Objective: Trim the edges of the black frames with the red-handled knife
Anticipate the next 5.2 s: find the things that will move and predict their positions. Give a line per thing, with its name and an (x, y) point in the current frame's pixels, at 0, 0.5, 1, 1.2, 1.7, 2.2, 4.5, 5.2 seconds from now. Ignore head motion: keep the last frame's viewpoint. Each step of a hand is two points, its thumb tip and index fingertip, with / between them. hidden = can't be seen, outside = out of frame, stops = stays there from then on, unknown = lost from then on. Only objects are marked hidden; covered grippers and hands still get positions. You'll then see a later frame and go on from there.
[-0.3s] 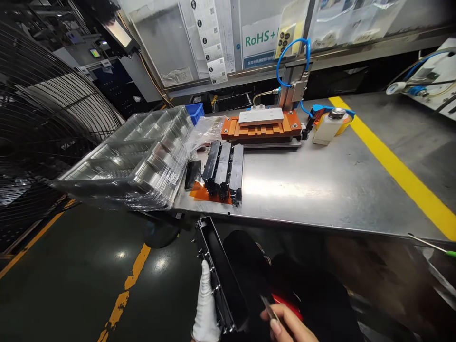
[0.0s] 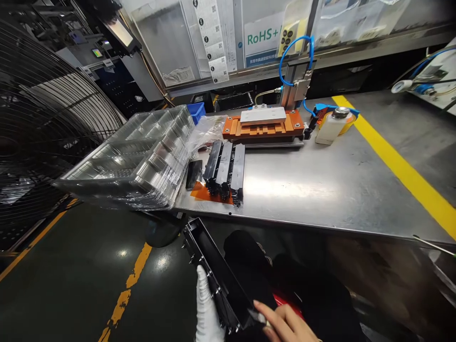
black plastic frame with metal plate: (217, 277) (216, 283) (255, 303) (264, 311) (264, 313) (262, 312) (225, 287) (224, 287)
slim utility knife: hidden hidden (300, 294) (298, 291) (294, 301) (293, 301) (280, 311) (274, 325)
left hand: (199, 272)/(207, 262) (195, 276)/(215, 260) (253, 318)/(241, 274) (248, 311)/(247, 286) (242, 313)/(242, 290) (244, 306)/(241, 285) (224, 288)/(235, 257) (222, 284)/(240, 259)

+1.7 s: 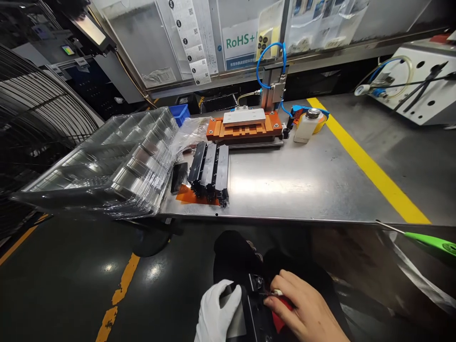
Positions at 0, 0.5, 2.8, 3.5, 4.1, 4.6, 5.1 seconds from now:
black plastic frame with metal plate: (252, 310) (251, 309) (213, 290) stops
slim utility knife: (278, 294) (277, 294) (266, 306) (262, 321) (279, 284) (280, 280) (267, 308)
left hand: (230, 314)/(230, 290) (234, 306)/(230, 285) (213, 291)/(223, 258) (211, 288)/(228, 259) (211, 295)/(228, 259) (214, 305)/(235, 269) (213, 301)/(231, 262)
right hand: (265, 295)/(276, 303) (266, 292)/(277, 307) (259, 299)/(264, 324) (254, 295)/(244, 320) (271, 291)/(260, 271) (272, 287)/(259, 271) (257, 299)/(263, 326)

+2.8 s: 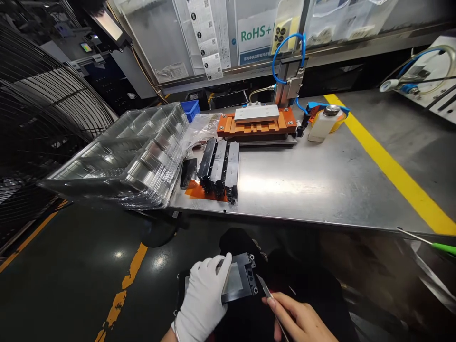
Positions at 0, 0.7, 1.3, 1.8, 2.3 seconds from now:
slim utility knife: (273, 304) (267, 318) (287, 284) (288, 281) (274, 306)
left hand: (219, 284)/(230, 254) (217, 281)/(235, 256) (217, 288)/(235, 255) (220, 298)/(242, 266) (219, 294)/(238, 258)
right hand: (266, 297)/(269, 321) (261, 292)/(249, 315) (278, 291)/(267, 270) (279, 286)/(266, 269) (264, 297)/(269, 323)

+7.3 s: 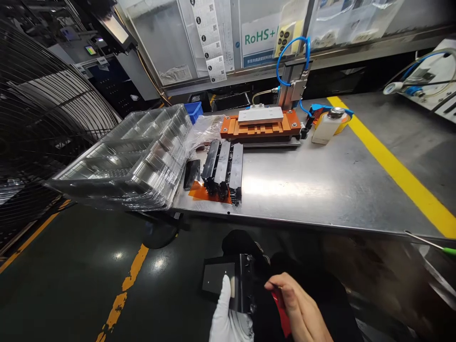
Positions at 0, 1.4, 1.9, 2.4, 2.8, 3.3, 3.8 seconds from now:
black plastic frame with metal plate: (228, 282) (206, 277) (197, 297) (201, 285) (203, 282) (208, 273) (223, 271)
slim utility knife: (278, 290) (270, 296) (273, 290) (276, 283) (305, 286) (305, 284) (311, 281)
left hand: (228, 282)/(240, 274) (227, 276)/(238, 266) (231, 285)/(237, 272) (229, 280)/(234, 268) (245, 293)/(238, 280) (241, 286)/(237, 274) (244, 277)/(248, 283)
right hand: (286, 293)/(265, 291) (267, 299)/(256, 295) unknown

